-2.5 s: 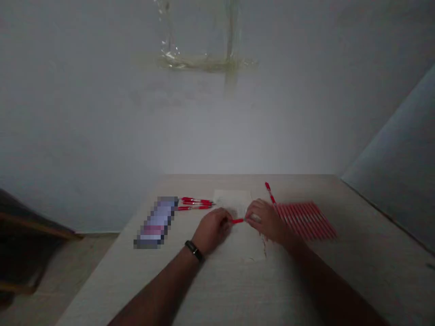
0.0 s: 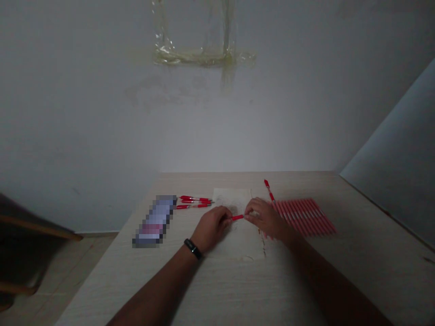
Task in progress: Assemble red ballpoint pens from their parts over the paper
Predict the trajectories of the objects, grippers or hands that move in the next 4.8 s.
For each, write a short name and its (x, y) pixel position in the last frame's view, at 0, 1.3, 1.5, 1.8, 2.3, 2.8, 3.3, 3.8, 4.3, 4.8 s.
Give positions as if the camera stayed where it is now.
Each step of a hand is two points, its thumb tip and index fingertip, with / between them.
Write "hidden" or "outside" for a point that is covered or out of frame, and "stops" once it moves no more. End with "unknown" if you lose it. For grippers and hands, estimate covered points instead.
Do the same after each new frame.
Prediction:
red ballpoint pen: (232, 219) (233, 215) (234, 217) (233, 218) (234, 214) (230, 208) (232, 216) (243, 216) (225, 209) (226, 210)
left hand: (230, 222)/(232, 221) (233, 218)/(231, 220) (232, 219)/(231, 222) (233, 220)/(232, 222) (233, 219)/(232, 218) (226, 206)/(224, 206) (227, 206)/(229, 205) (240, 228)/(242, 220) (230, 212)/(227, 208) (232, 213)/(229, 210)
right hand: (246, 217)/(248, 218) (245, 212)/(247, 214) (245, 213)/(247, 217) (245, 213)/(246, 218) (248, 207)/(249, 212) (246, 213)/(247, 218) (240, 226)/(239, 224) (245, 212)/(247, 213) (248, 212)/(245, 214) (247, 214)/(243, 213)

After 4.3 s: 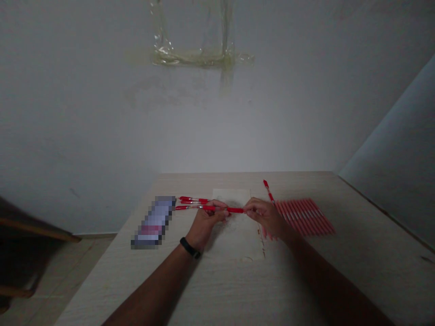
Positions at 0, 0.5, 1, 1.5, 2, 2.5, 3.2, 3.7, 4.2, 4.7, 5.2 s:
red ballpoint pen: (224, 209) (225, 211) (225, 212) (231, 207) (249, 210) (244, 215) (252, 214) (249, 198) (228, 206) stops
left hand: (229, 212)/(226, 209) (231, 214)/(228, 211) (232, 214)/(228, 212) (229, 212)/(227, 207) (238, 236)/(237, 211) (233, 247)/(238, 215) (232, 247)/(238, 214) (236, 221)/(238, 213) (224, 203)/(228, 204) stops
right hand: (247, 212)/(244, 214) (246, 214)/(242, 213) (246, 215)/(243, 215) (248, 209)/(245, 208) (252, 205)/(249, 206) (245, 213)/(243, 213) (251, 209)/(251, 212) (252, 203)/(254, 201) (247, 214)/(242, 209) stops

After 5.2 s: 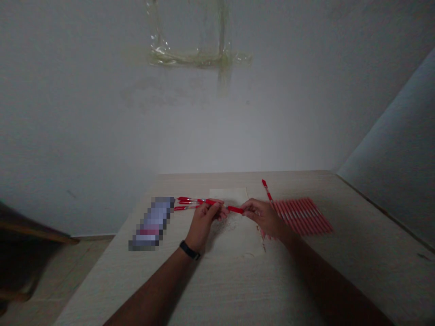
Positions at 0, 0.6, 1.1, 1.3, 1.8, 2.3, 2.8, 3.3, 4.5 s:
red ballpoint pen: (225, 207) (227, 206) (229, 209) (234, 213) (224, 213) (225, 213) (225, 213) (259, 185) (271, 191)
left hand: (221, 204)/(224, 205) (221, 204)/(225, 203) (224, 208)/(227, 208) (229, 212)/(233, 215) (230, 216)/(226, 214) (232, 216)/(226, 213) (229, 210)/(229, 210) (232, 220)/(233, 215) (233, 223)/(233, 216)
right hand: (244, 212)/(241, 212) (247, 210)/(245, 210) (247, 209)/(245, 207) (250, 206)/(246, 202) (239, 220)/(238, 218) (238, 223)/(237, 219) (240, 222)/(237, 219) (266, 195)/(267, 195) (275, 197)/(278, 200)

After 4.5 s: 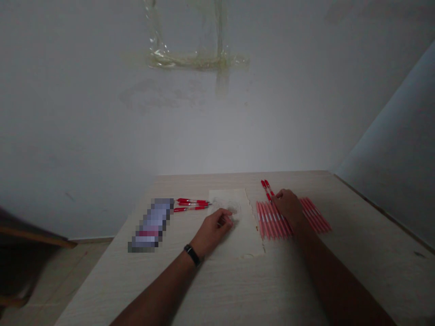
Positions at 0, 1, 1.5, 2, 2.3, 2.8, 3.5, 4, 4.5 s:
red ballpoint pen: (190, 209) (190, 209) (186, 209) (187, 218) (190, 219) (201, 226) (224, 214) stops
left hand: (232, 223)/(233, 217) (225, 222)/(225, 217) (205, 216)/(201, 209) (196, 217)/(201, 214) (198, 219)/(202, 216) (211, 213)/(213, 211) (221, 209)/(217, 208) (232, 218)/(232, 217) (230, 218)/(228, 223)
right hand: (274, 197)/(278, 200) (255, 206)/(255, 209) (244, 222)/(244, 225) (243, 222)/(243, 225) (243, 223)/(244, 226) (243, 223)/(244, 226) (240, 223)/(243, 227) (238, 223)/(241, 225) (242, 214)/(243, 217)

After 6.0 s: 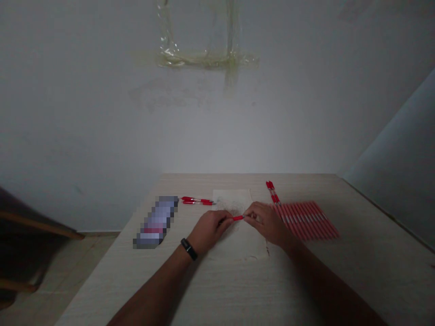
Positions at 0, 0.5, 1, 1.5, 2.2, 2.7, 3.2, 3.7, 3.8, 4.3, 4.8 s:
right hand: (244, 218)/(246, 220) (245, 218)/(244, 216) (246, 215)/(247, 220) (248, 214)/(248, 213) (253, 212)/(253, 212) (254, 215)/(249, 214) (244, 219)/(244, 217) (248, 215)/(249, 215) (247, 216)/(247, 216) (247, 216)/(247, 216) (243, 220)/(243, 216)

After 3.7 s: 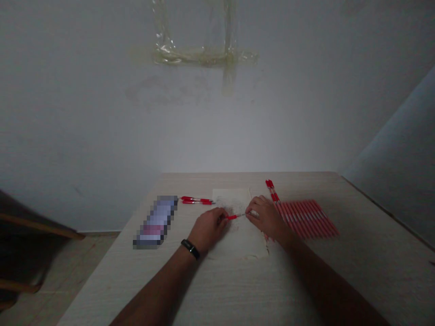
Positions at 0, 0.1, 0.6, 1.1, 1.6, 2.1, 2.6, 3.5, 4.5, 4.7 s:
red ballpoint pen: (227, 218) (227, 218) (227, 219) (229, 222) (233, 223) (233, 222) (234, 225) (232, 219) stops
left hand: (226, 221)/(226, 222) (226, 221)/(226, 222) (226, 221)/(226, 222) (226, 224)/(229, 224) (229, 227)/(232, 226) (233, 223)/(233, 225) (233, 226)/(235, 232) (232, 221)/(233, 221) stops
right hand: (248, 215)/(248, 215) (247, 216)/(247, 216) (247, 216)/(246, 215) (243, 219)/(243, 216) (240, 226)/(241, 224) (241, 226)/(245, 226) (241, 230)/(247, 227) (243, 221)/(243, 218) stops

